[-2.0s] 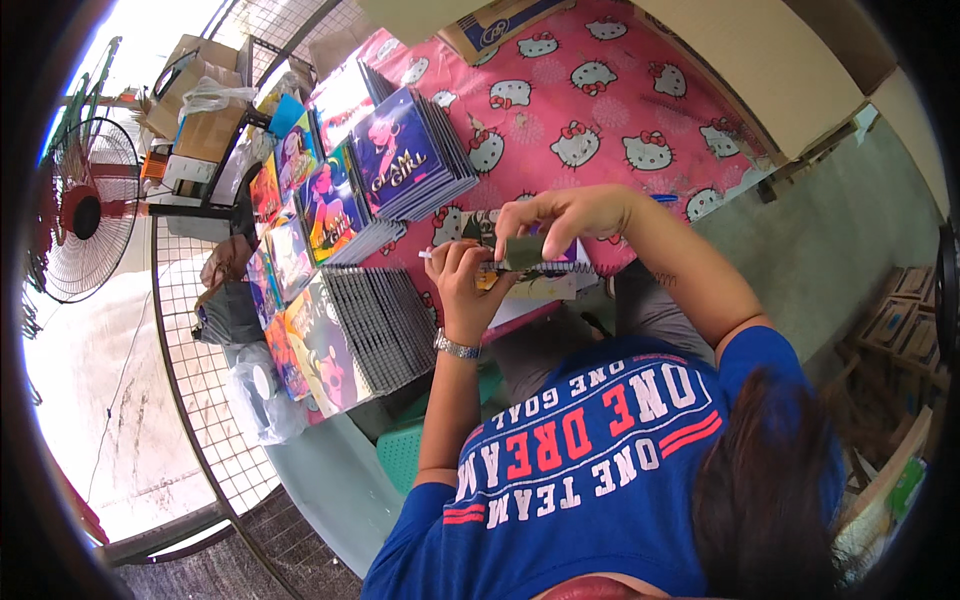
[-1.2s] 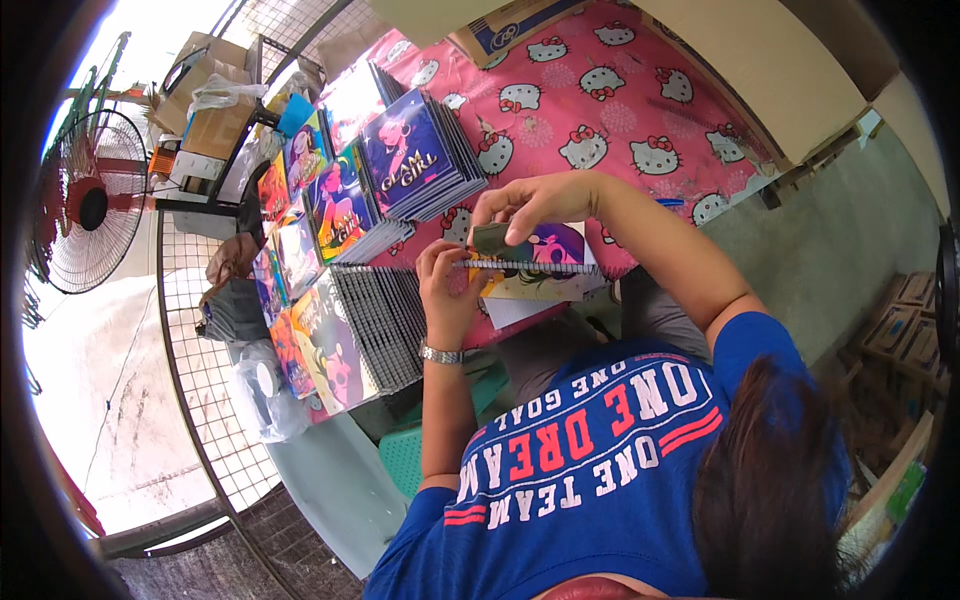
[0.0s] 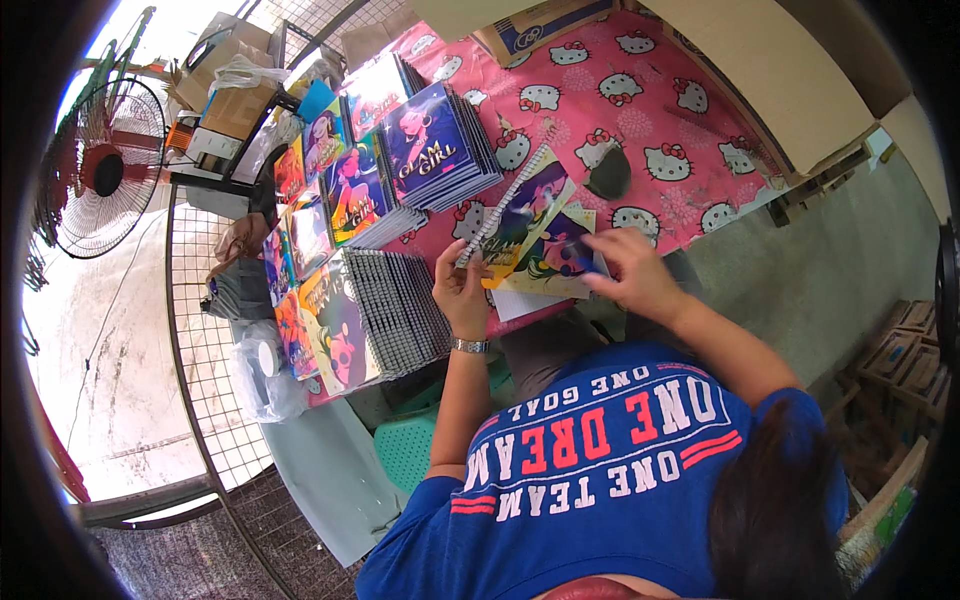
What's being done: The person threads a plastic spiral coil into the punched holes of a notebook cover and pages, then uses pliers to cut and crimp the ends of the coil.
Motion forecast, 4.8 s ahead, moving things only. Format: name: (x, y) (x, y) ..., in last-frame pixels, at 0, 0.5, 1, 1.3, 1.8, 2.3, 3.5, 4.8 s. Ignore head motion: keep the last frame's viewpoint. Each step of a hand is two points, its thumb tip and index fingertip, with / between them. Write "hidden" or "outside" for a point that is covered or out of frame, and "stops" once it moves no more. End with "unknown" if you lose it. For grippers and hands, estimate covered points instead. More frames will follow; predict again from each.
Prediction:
Glam Girl notebook with yellow-green cover: (523, 214) (520, 214) (324, 328) (331, 323) stops
Glam Girl notebook with yellow-green cover: (554, 252) (554, 252) (554, 252) (538, 252) (549, 268) (526, 243) (511, 251) (514, 255)
blue-handled pliers: (600, 264) (516, 301) (631, 220) (654, 228) stops
plastic spiral coil: (507, 196) (510, 198) (358, 313) (358, 313) hidden hidden hidden hidden
plastic spiral coil: hidden hidden hidden hidden hidden hidden (579, 209) (558, 257)
left hand: (471, 253)/(468, 245) (472, 269)/(466, 251) (308, 381)/(299, 374) (322, 380)/(314, 377) (485, 285)/(470, 268) (487, 267)/(439, 246) (556, 261)/(553, 245) (556, 269)/(543, 252)
right hand: (594, 282)/(592, 238) (508, 302)/(500, 279) (624, 221)/(637, 208) (586, 249)/(612, 236) (581, 237)/(597, 230) (567, 245)/(570, 217) (604, 212)/(584, 199) (587, 199)/(582, 176)

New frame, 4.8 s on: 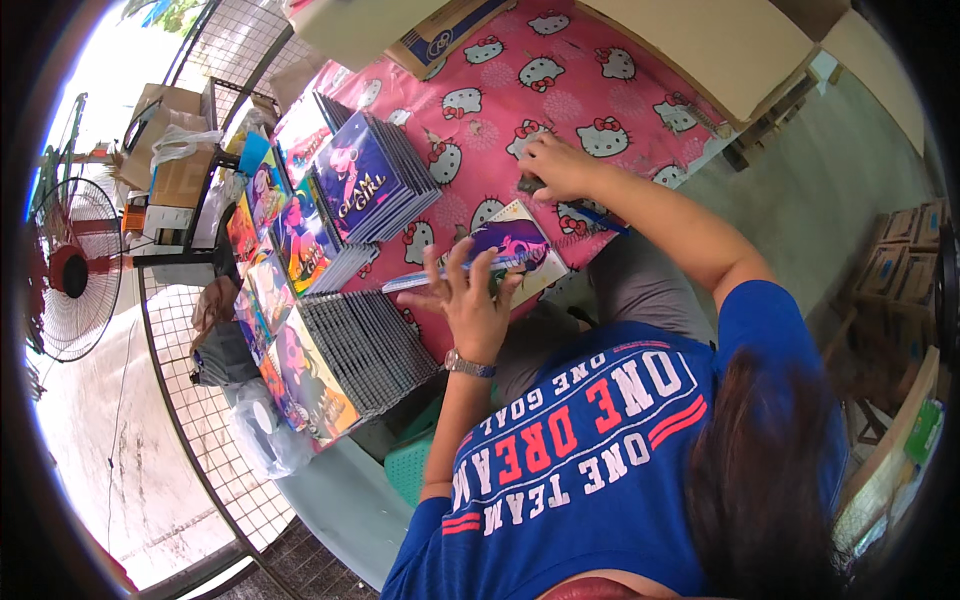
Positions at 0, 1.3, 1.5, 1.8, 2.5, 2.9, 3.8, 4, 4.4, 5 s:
Glam Girl notebook with yellow-green cover: (456, 276) (482, 274) (479, 272) (482, 283) (479, 278) (489, 274) (459, 228) (462, 226) (376, 305) (304, 379)
dark green rubber pad: (531, 180) (513, 229) (491, 233) (493, 261) (448, 267) (444, 267) (524, 169) stops
blue-handled pliers: (597, 217) (597, 217) (597, 217) (597, 217) (597, 217) (597, 217) (531, 276) (457, 310) (527, 250) (596, 207)
plastic spiral coil: (507, 262) (514, 269) (510, 270) (516, 278) (502, 270) (500, 269) (449, 217) (456, 216) (397, 270) (335, 359)
left hand: (508, 275)/(490, 262) (503, 281)/(473, 268) (489, 280)/(461, 267) (497, 284)/(468, 275) (477, 281)/(450, 269) (459, 285)/(445, 272) (438, 280)/(431, 271) (444, 286)/(435, 275) (342, 324)/(324, 314) (298, 358)/(273, 336)
right hand: (527, 195)/(517, 173) (509, 266)/(485, 262) (498, 272)/(475, 262) (502, 272)/(479, 267) (465, 269)/(450, 271) (463, 268)/(448, 268) (543, 285)/(527, 245) (490, 310)/(462, 277) (548, 266)/(531, 236) (653, 84)/(658, 69)

